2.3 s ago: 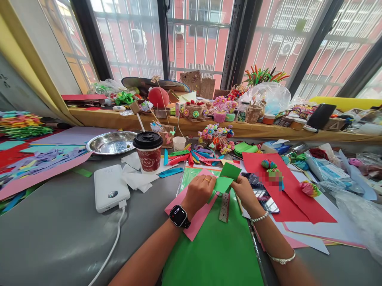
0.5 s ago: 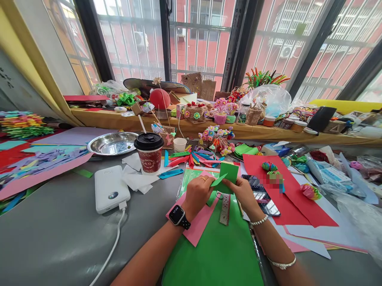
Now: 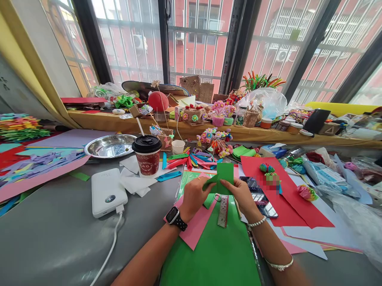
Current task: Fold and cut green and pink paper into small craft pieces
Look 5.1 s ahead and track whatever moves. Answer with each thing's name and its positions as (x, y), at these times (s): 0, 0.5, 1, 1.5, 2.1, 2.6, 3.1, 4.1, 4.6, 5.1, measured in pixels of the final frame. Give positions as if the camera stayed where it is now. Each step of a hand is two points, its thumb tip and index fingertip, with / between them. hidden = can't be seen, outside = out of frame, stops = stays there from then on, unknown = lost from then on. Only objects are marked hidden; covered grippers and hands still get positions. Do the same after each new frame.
left hand: (214, 184)/(210, 184) (210, 186)/(212, 185) (210, 187)/(212, 188) (211, 186)/(212, 186) (213, 182)/(212, 184) (206, 184)/(208, 185) (211, 185)/(210, 184) (209, 185)/(213, 184) (209, 186)/(213, 186) (215, 184)/(214, 183)
right hand: (222, 182)/(219, 180) (221, 182)/(219, 182) (221, 185)/(218, 183) (221, 184)/(218, 183) (221, 182)/(218, 179) (221, 182)/(219, 182) (221, 182)/(218, 180) (220, 184)/(218, 184) (220, 186)/(219, 188) (222, 182)/(219, 179)

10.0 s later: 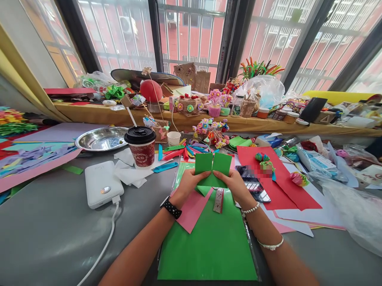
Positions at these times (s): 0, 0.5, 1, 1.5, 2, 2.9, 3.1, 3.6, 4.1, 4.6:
small green paper pieces: (213, 168) (212, 168) (213, 165) (213, 165) (212, 163) (219, 161) (214, 165) (227, 155) (227, 155) (204, 186)
left hand: (211, 173)/(211, 173) (211, 174)/(210, 172) (210, 172)/(208, 173) (212, 172)/(210, 171) (211, 173)/(210, 173) (202, 165)/(199, 162) (207, 168)/(208, 168) (209, 177)/(205, 173) (205, 187)/(199, 176) (197, 177)/(195, 178)
right hand: (215, 173)/(211, 170) (216, 173)/(213, 171) (216, 173)/(212, 170) (217, 171)/(213, 170) (216, 173)/(214, 171) (219, 169)/(214, 171) (214, 174)/(210, 177) (228, 164)/(226, 161) (229, 163)/(227, 163) (209, 192)/(213, 171)

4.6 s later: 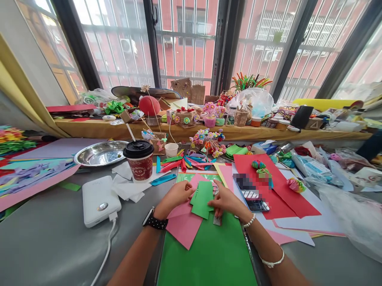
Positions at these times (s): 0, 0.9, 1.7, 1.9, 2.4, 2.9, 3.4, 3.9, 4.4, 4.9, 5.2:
small green paper pieces: (203, 198) (193, 177) (207, 182) (206, 179) (200, 187) (203, 188) (203, 189) (202, 188) (203, 189) (201, 185) (200, 186)
left hand: (195, 189)/(194, 190) (191, 178)/(192, 178) (206, 188)/(206, 188) (201, 185)/(204, 189) (193, 181)/(196, 179) (199, 182)/(201, 179) (198, 182)/(201, 179) (202, 188)/(200, 180) (201, 190)/(201, 178) (191, 180)/(192, 175) (189, 184)/(194, 177)
right hand: (208, 204)/(211, 182) (209, 194)/(211, 176) (212, 181)/(210, 185) (212, 181)/(210, 182) (210, 190)/(216, 195) (211, 190)/(210, 177) (210, 188)/(207, 187) (210, 189)/(207, 190) (209, 190)/(207, 191) (212, 187)/(215, 196) (210, 188)/(211, 187)

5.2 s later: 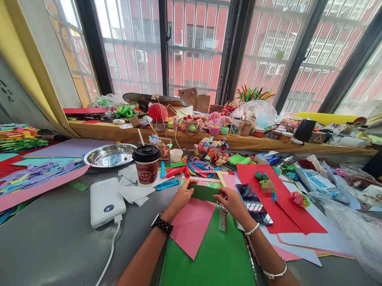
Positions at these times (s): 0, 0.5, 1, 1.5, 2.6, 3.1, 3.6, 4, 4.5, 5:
small green paper pieces: (204, 192) (206, 196) (205, 192) (194, 193) (211, 200) (210, 189) (204, 185) (171, 184) (158, 198) (155, 200)
left hand: (193, 190)/(198, 183) (195, 190)/(199, 189) (198, 186)/(196, 180) (203, 187)/(209, 191) (209, 203)/(210, 222) (204, 187)/(201, 197) (195, 185)/(190, 188) (163, 190)/(157, 193) (145, 201)/(142, 207) (192, 211)/(183, 206)
right hand: (214, 195)/(214, 195) (215, 194)/(212, 195) (216, 191)/(215, 193) (208, 198)/(209, 210) (221, 191)/(220, 192) (224, 187)/(223, 188) (226, 184)/(225, 184) (226, 184)/(224, 185) (226, 184)/(222, 190) (216, 203)/(212, 199)

